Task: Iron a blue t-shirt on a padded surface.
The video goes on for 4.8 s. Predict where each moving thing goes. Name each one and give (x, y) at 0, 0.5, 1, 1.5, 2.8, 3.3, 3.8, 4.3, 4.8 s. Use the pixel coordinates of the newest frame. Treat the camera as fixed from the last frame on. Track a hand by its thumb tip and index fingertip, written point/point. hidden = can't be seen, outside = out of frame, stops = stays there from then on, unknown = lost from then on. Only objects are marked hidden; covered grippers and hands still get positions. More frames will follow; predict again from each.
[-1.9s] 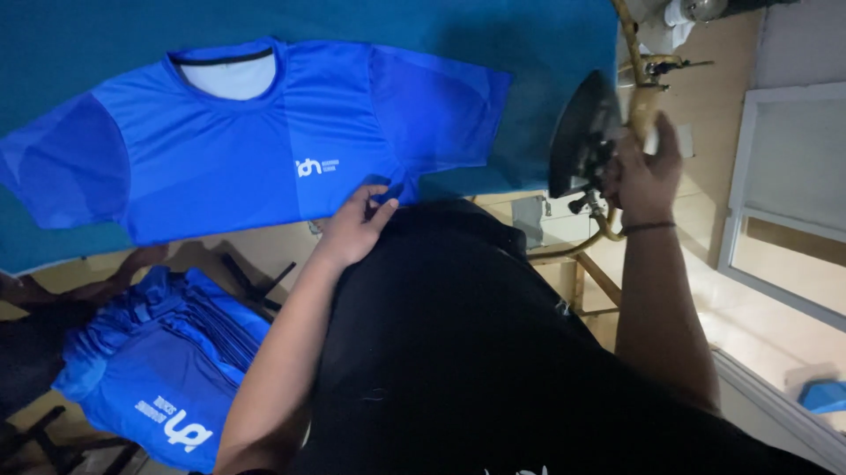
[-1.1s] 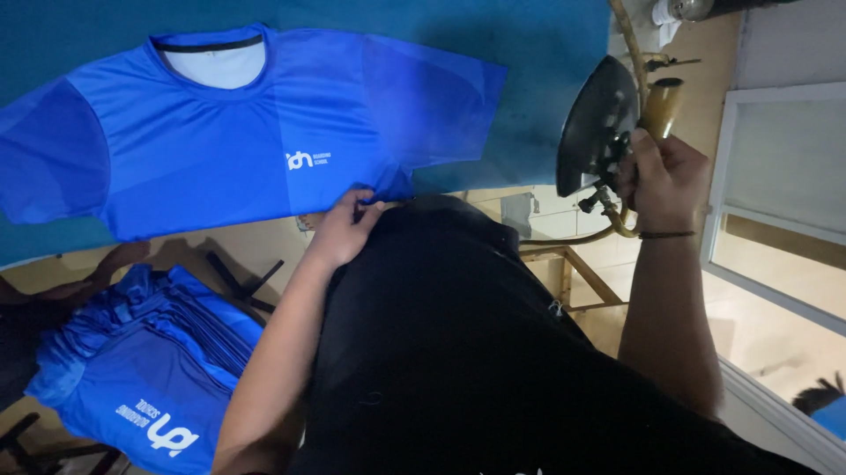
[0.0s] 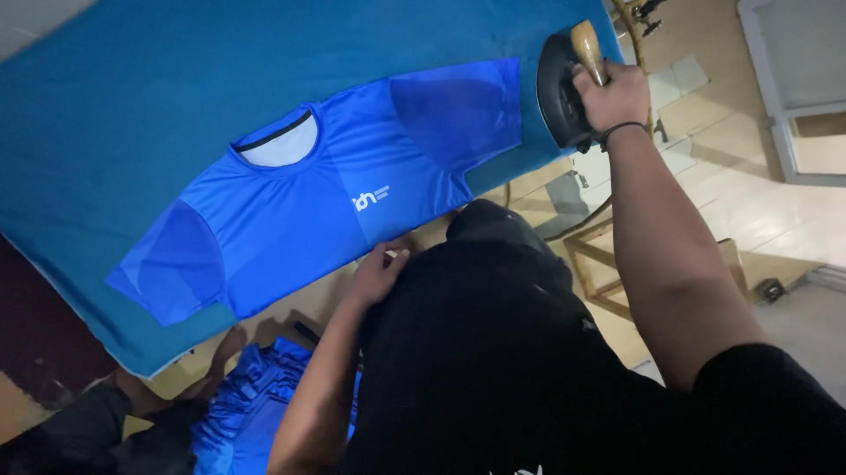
black steam iron with wooden handle: (571, 87) (571, 97) (580, 93) (586, 94) (569, 78) (570, 61) (558, 64) (570, 92) (582, 56)
left hand: (406, 254)/(395, 247) (458, 222)/(445, 211) (654, 114)/(658, 72) (641, 109)/(643, 79) (643, 81)/(637, 68) (634, 73)/(638, 56) (630, 78)/(629, 68) (572, 120)/(588, 105) (348, 298)/(347, 294)
right hand: (576, 72)/(591, 74) (633, 72)/(632, 74) (633, 39)/(626, 42) (650, 26)/(635, 36) (644, 47)/(630, 60) (646, 24)/(630, 37) (648, 23)/(630, 34) (579, 114)/(596, 83) (597, 70)/(602, 56)

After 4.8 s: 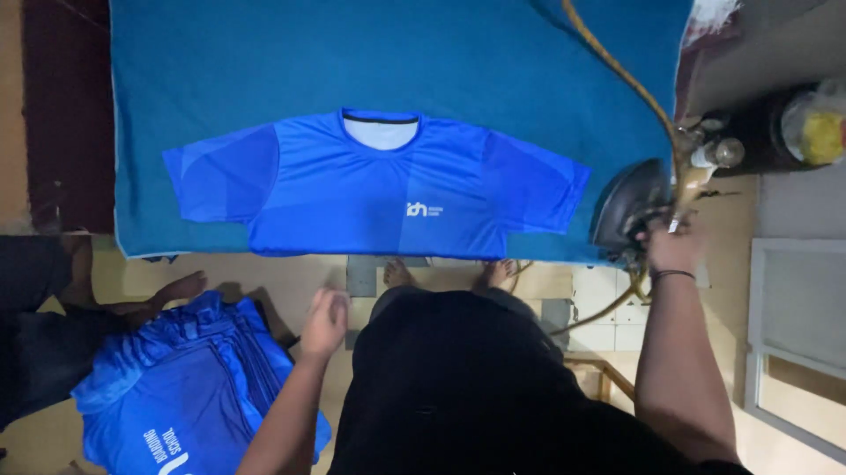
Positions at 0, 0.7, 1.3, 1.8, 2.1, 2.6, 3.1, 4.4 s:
black steam iron with wooden handle: (642, 207) (793, 212) (797, 192) (774, 177) (759, 169) (713, 167) (561, 202) (416, 168)
blue t-shirt with small white logo: (378, 195) (378, 195) (378, 195) (378, 195) (378, 195) (378, 195) (378, 195) (340, 192)
left hand: (341, 302)/(342, 297) (351, 313)/(346, 314) (349, 319)/(338, 322) (352, 318)/(345, 320) (350, 316)/(341, 321) (350, 315)/(344, 318) (368, 299)/(363, 314) (399, 107)/(392, 118)
right hand: (655, 223)/(663, 215) (820, 257)/outside (814, 243)/outside (800, 234)/(823, 224) (792, 223)/(810, 211) (733, 201)/(757, 150) (585, 226)/(583, 203) (430, 182)/(435, 179)

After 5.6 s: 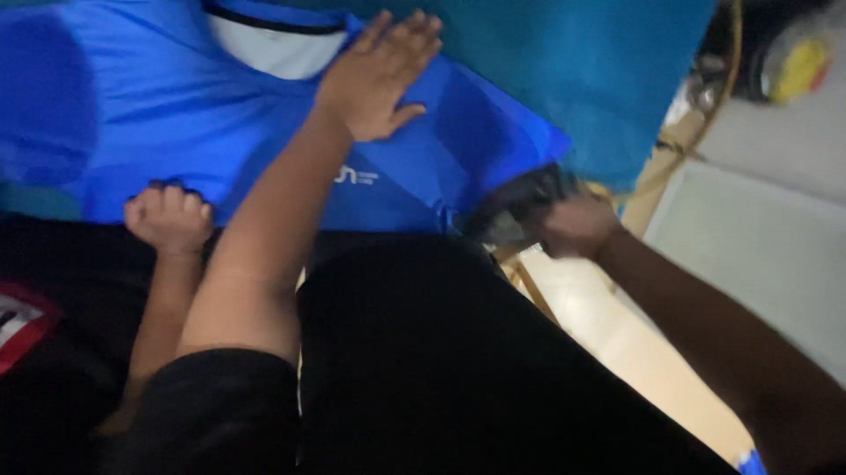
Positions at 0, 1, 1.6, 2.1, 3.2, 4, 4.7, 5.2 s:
black steam iron with wooden handle: (522, 207) (521, 156) (533, 162) (514, 126) (785, 89) (671, 107) (730, 71) (709, 70)
blue t-shirt with small white logo: (271, 142) (292, 140) (296, 136) (293, 142) (304, 139) (244, 136) stops
small dark steam valve handle: hidden hidden hidden hidden hidden (704, 111) (698, 87) (710, 89)
left hand: (422, 108)/(436, 37) (456, 213)/(455, 208) (455, 210)/(454, 205) (455, 209)/(457, 201) (459, 206)/(447, 206) (727, 156)/(744, 122) (749, 129)/(756, 106) (738, 131)/(743, 107)
right hand: (547, 231)/(541, 225) (539, 175)/(539, 163) (555, 176)/(553, 171) (530, 133)/(541, 93) (798, 132)/(794, 128) (701, 135)/(692, 134) (710, 88)/(688, 87) (735, 108)/(732, 114)

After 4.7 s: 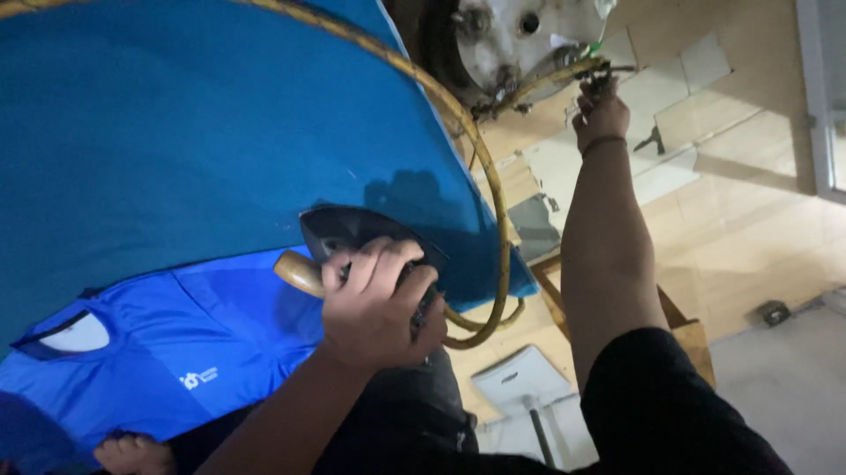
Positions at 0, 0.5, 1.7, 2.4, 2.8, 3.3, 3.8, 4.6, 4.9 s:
black steam iron with wooden handle: (364, 261) (347, 264) outside outside outside (134, 407) (129, 318) (40, 327) (60, 342)
blue t-shirt with small white logo: (139, 376) (139, 376) (139, 376) (139, 376) (139, 376) (139, 376) (138, 353) (73, 382) (53, 394)
left hand: (437, 300)/(428, 275) (432, 301)/(422, 275) (152, 415)/(150, 409) (147, 411)/(147, 405) (149, 412)/(150, 405) (85, 340)/(102, 327) (93, 271)/(92, 263) outside outside
right hand: (620, 73)/(594, 82) (628, 113)/(648, 107) outside outside outside (156, 419)/(137, 397) (144, 337)/(144, 318) (62, 341)/(54, 331) (82, 363)/(74, 351)

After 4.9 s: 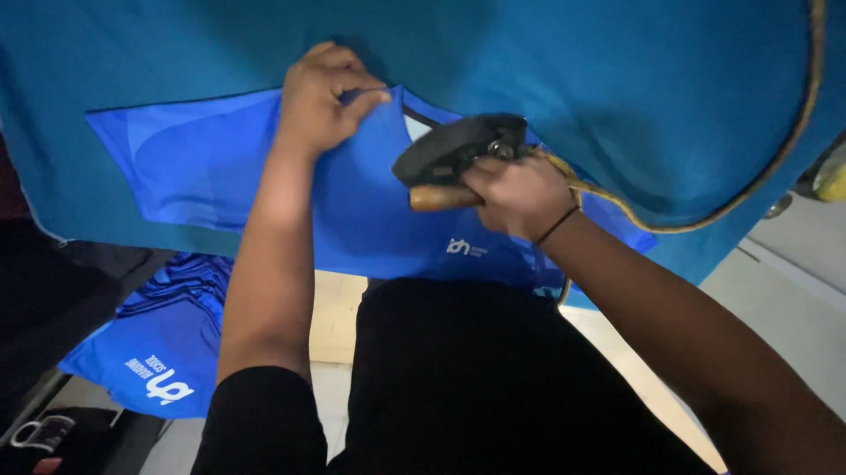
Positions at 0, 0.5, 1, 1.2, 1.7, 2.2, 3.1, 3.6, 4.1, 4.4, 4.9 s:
black steam iron with wooden handle: (459, 161) (418, 132) (406, 119) (402, 139) (401, 181) (367, 180) (288, 168) (248, 167) (250, 185) (255, 185) (391, 227)
blue t-shirt with small white logo: (383, 205) (396, 202) (425, 190) (431, 186) (431, 227) (424, 225) (432, 216) (455, 221) stops
left hand: (386, 98)/(376, 86) (306, 64)/(314, 51) (176, 139)/(171, 151) (156, 138)/(142, 145) (152, 151)/(172, 147) (145, 181)/(141, 138) (185, 187)/(161, 133) (235, 251)/(150, 211) (225, 243)/(168, 235) (221, 245)/(170, 234) (310, 216)/(274, 153)
right hand: (480, 202)/(472, 182) (429, 161)/(433, 150) (421, 146)/(424, 133) (424, 162)/(420, 151) (428, 207)/(422, 190) (401, 204)/(395, 195) (316, 195)/(319, 181) (278, 190)/(276, 174) (283, 202)/(284, 192) (292, 201)/(296, 190) (408, 243)/(410, 232)

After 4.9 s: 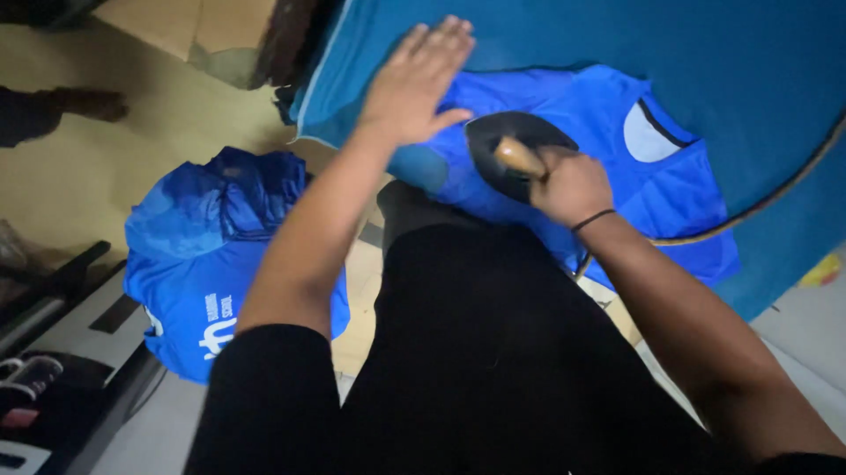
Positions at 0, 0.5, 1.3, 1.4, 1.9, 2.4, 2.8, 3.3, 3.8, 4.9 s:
black steam iron with wooden handle: (524, 156) (652, 156) (716, 171) (712, 170) (554, 162) (564, 125) (582, 59) (627, 67) (641, 195) (776, 284)
left hand: (473, 112)/(467, 39) (486, 100)/(497, 53) (640, 246)/(652, 223) (633, 252)/(651, 223) (435, 137)/(458, 39) (394, 156)/(430, 12) (394, 156)/(423, 5) (400, 154)/outside (389, 154)/(409, 1) (746, 317)/(787, 281)
right hand: (538, 173)/(540, 165) (654, 190)/(713, 131) (698, 205)/(773, 168) (696, 205)/(773, 165) (554, 195)/(547, 164) (562, 162)/(551, 130) (576, 86)/(595, 22) (628, 90)/(653, 49) (637, 217)/(672, 171) (796, 317)/(813, 310)

